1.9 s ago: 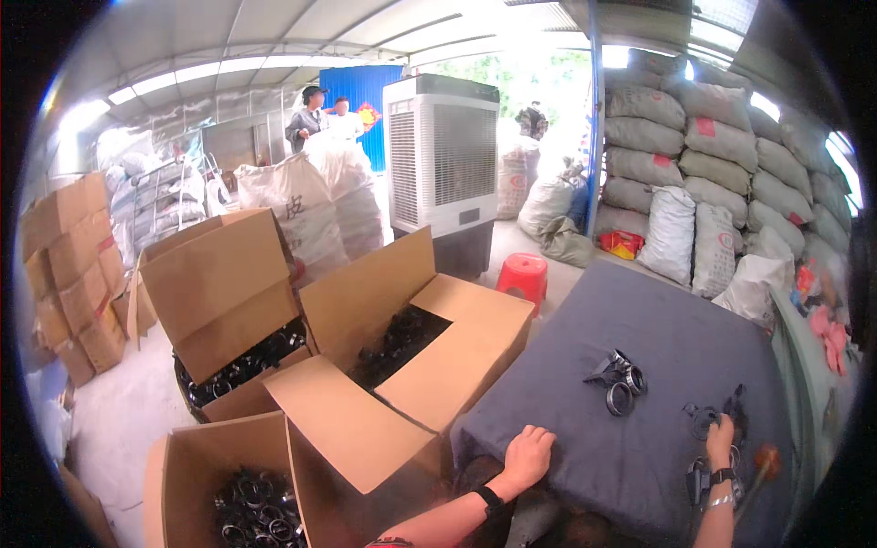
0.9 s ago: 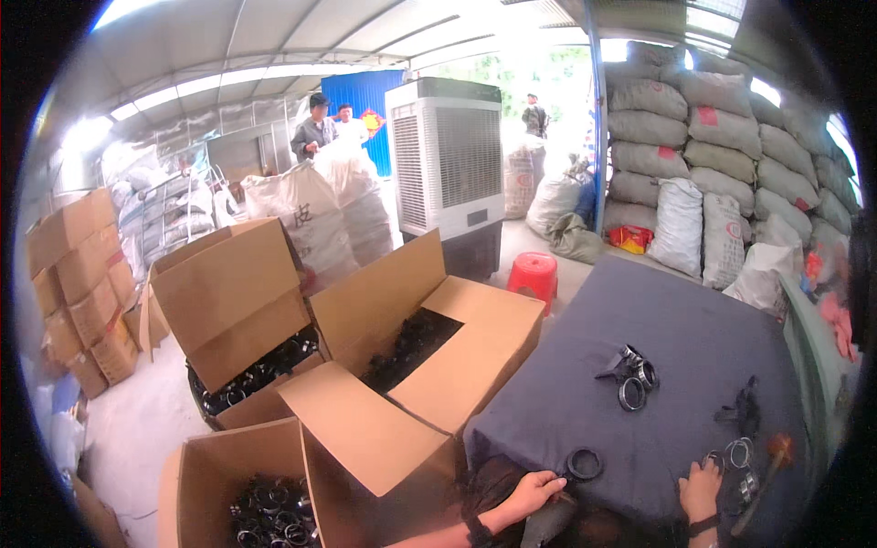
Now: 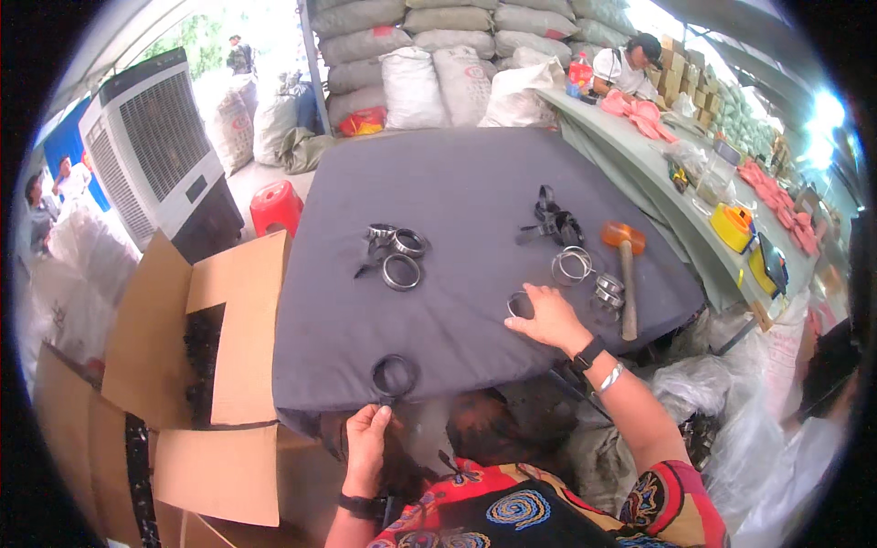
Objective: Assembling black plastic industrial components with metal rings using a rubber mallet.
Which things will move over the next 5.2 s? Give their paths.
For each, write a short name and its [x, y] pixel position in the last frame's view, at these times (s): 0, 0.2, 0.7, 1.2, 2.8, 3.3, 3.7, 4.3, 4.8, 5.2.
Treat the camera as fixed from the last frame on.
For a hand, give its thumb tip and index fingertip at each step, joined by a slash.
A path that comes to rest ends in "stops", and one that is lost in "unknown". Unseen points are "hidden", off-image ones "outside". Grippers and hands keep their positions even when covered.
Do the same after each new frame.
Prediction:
black plastic ring clamp: [393, 375] [397, 377] [393, 347] [383, 336] [381, 380] [367, 385] [366, 383] [370, 388] [373, 392] [375, 395]
shiny metal ring: [521, 307] [507, 310] [419, 381] [413, 385] [419, 364] [362, 384] [362, 382] [368, 387] [372, 390] [376, 393]
left hand: [386, 408]/[394, 419] [398, 414]/[403, 420] [411, 377]/[409, 368] [413, 377]/[400, 373] [376, 407]/[383, 422] [379, 409]/[387, 423] [377, 408]/[387, 421] [379, 410]/[389, 419] [378, 416]/[387, 421] [368, 406]/[379, 409]
right hand: [513, 322]/[529, 289] [505, 329]/[509, 289] [434, 398]/[412, 352] [429, 394]/[426, 389] [448, 369]/[415, 343] [401, 397]/[361, 376] [399, 392]/[363, 372] [355, 398]/[344, 367] [347, 394]/[337, 365] [386, 408]/[364, 377]

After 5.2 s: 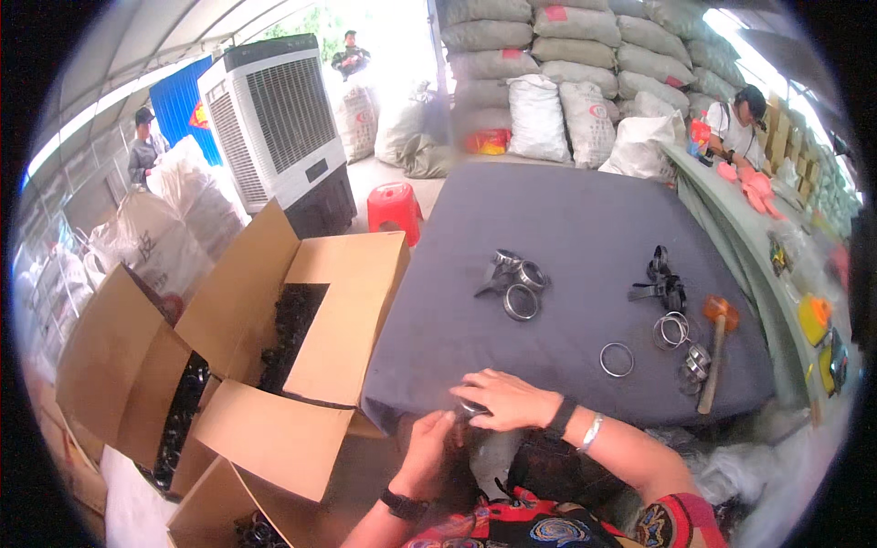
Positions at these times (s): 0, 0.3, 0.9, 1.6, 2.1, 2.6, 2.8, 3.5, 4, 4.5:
black plastic ring clamp: [473, 407] [533, 325] [540, 302] stops
black plastic ring clamp: hidden hidden hidden hidden [663, 290] [657, 295] [636, 292] [492, 396] [489, 398] [486, 404]
shiny metal ring: [474, 406] [540, 324] [541, 301] stops
shiny metal ring: [615, 359] [615, 359] [615, 359] [615, 359] [615, 359] [615, 359] [615, 359] [611, 355] [604, 362] [495, 399]
left hand: [457, 416]/[465, 421] [472, 386]/[470, 380] [461, 398]/[464, 396] [466, 396]/[470, 393] [471, 397]/[475, 394] [469, 393]/[473, 391] [475, 397]/[479, 395] [474, 421]/[478, 434] stops
right hand: [472, 422]/[460, 388] [531, 343]/[535, 309] [564, 293]/[569, 275] [643, 340]/[651, 338] [643, 295]/[647, 285] [659, 295]/[659, 288] [621, 316]/[624, 307] [597, 365]/[629, 348] [597, 383]/[611, 349] [516, 411]/[484, 380]

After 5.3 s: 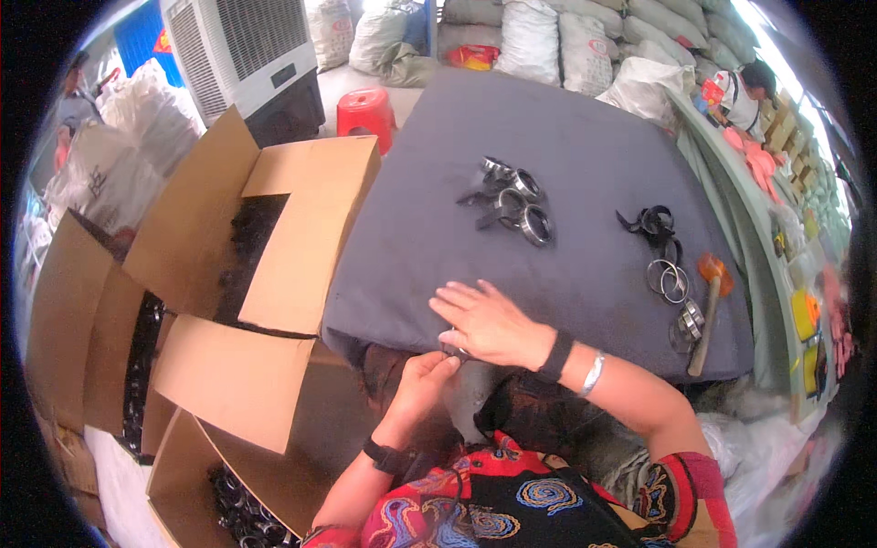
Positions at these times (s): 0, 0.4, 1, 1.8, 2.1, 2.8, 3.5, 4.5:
black plastic ring clamp: [456, 348] [492, 309] [546, 246] [565, 244] stops
black plastic ring clamp: [648, 222] [648, 222] [648, 222] [640, 199] [574, 282] [494, 332] [470, 326] [474, 332]
shiny metal ring: [662, 278] [662, 278] [662, 278] [662, 278] [662, 278] [664, 277] [590, 326] [539, 325]
left hand: [453, 362]/[460, 376] [450, 363]/[458, 376] [465, 308]/[463, 302] [473, 312]/[469, 307] [476, 322]/[462, 285] [457, 355]/[453, 371] [444, 355]/[442, 375] [446, 360]/[444, 378]
right hand: [447, 344]/[438, 307] [434, 335]/[430, 298] [519, 264]/[535, 232] [637, 215]/[639, 215] [577, 274]/[574, 272] [622, 283]/[627, 280] [590, 299]/[584, 309] [544, 338]/[531, 302]

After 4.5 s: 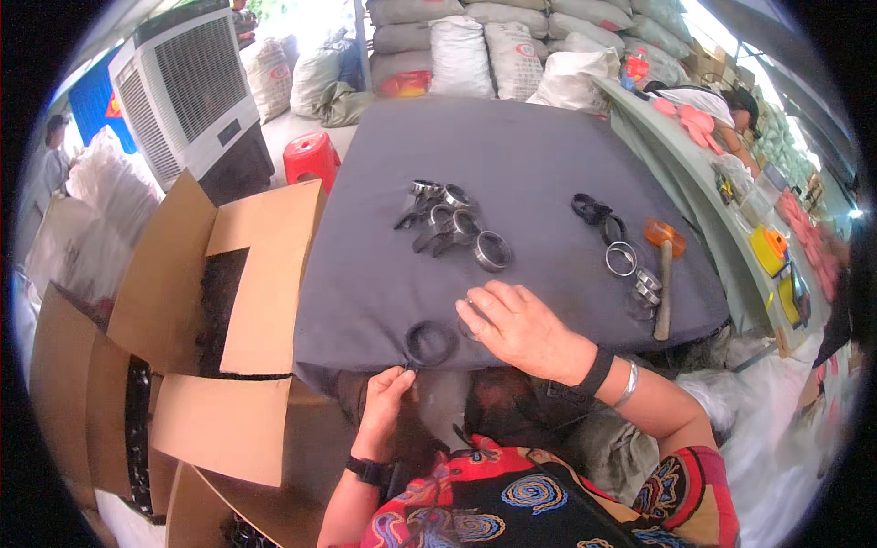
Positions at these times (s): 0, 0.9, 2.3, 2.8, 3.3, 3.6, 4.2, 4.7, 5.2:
black plastic ring clamp: [430, 342] [418, 346] [447, 267] [467, 257] stops
black plastic ring clamp: [612, 229] [612, 229] [612, 229] [612, 229] [582, 207] [582, 222] [443, 330] [433, 339] [474, 291]
shiny metal ring: [473, 321] [417, 343] [456, 266] [470, 256] stops
shiny metal ring: [621, 258] [621, 258] [621, 258] [621, 258] [621, 258] [621, 258] [621, 258] [599, 254] [538, 310]
left hand: [411, 374]/[412, 391] [410, 374]/[415, 390] [425, 352]/[412, 342] [435, 325]/[422, 342] [426, 322]/[415, 340] [427, 322]/[417, 332] [423, 361]/[427, 373] [420, 371]/[425, 383] [462, 321]/[474, 324]
right hand: [489, 334]/[467, 303] [442, 356]/[403, 335] [445, 287]/[445, 249] [561, 211]/[564, 202] [571, 199]/[578, 201] [593, 215]/[588, 226] [579, 255]/[601, 245] [590, 267]/[607, 237] [546, 335]/[538, 288]

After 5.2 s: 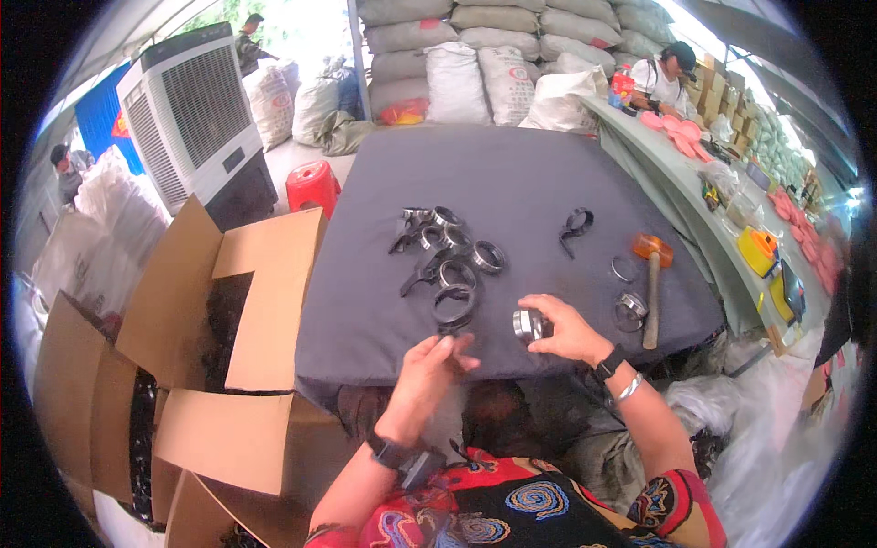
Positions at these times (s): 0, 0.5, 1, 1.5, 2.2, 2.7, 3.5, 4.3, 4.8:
black plastic ring clamp: [454, 307] [484, 314] [434, 309] [395, 329] [405, 359] [403, 359] [395, 363] [395, 371] [395, 376]
shiny metal ring: [522, 326] [508, 340] [457, 347] [452, 349] [461, 339] [462, 341] [394, 360] [398, 368] [400, 373]
shiny metal ring: [529, 326] [536, 330] [535, 301] hidden hidden hidden [538, 300] stops
shiny metal ring: [536, 325] [542, 329] [570, 298] hidden hidden hidden [571, 294] stops
left hand: [448, 337]/[461, 340] [475, 330]/[489, 337] [399, 336]/[418, 346] [373, 363]/[387, 373] [393, 389]/[395, 404] [394, 388]/[396, 402] [398, 388]/[402, 401] [400, 391]/[409, 390] [378, 388]/[386, 390]
right hand: [532, 349]/[523, 305] [535, 352]/[531, 305] [529, 314]/[530, 284] [475, 351]/[472, 345] [454, 353]/[486, 330] [476, 359]/[476, 320] [423, 370]/[385, 354] [372, 377]/[356, 348] [404, 389]/[382, 362]

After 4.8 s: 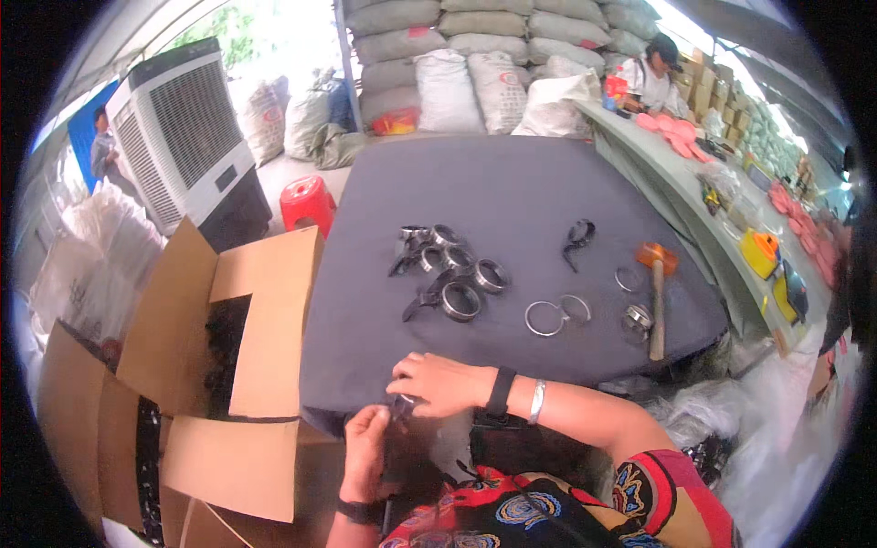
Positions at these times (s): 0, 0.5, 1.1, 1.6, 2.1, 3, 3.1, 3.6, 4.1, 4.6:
black plastic ring clamp: [404, 401] [442, 287] [459, 296] [459, 296] [459, 296] [459, 296] [459, 296] [459, 296] [459, 296] hidden
black plastic ring clamp: [580, 233] [580, 233] [580, 234] [442, 341] [441, 380] [424, 380] [425, 381] [419, 382] [413, 384] hidden
shiny metal ring: [410, 399] [452, 287] [461, 295] [461, 295] [461, 295] [461, 295] [461, 295] [461, 295] [461, 295] hidden
shiny metal ring: [544, 318] [544, 318] [544, 318] [544, 318] [540, 315] [491, 357] [492, 358] [446, 371] [418, 376] hidden
left hand: [387, 414]/[396, 414] [419, 367]/[416, 365] [421, 369]/[419, 371] [452, 375]/[463, 373] [417, 411]/[419, 425] [416, 415]/[421, 427] [416, 415]/[421, 425] [420, 414]/[426, 424] [425, 412]/[432, 417] [445, 404]/[446, 409]
right hand: [414, 413]/[390, 386] [437, 309]/[443, 277] [574, 263]/[574, 262] [472, 393]/[468, 389] [540, 334]/[539, 296] [491, 377]/[489, 322] [492, 380]/[490, 328] [473, 388]/[432, 358] [446, 395]/[406, 369] [412, 389]/[387, 361]

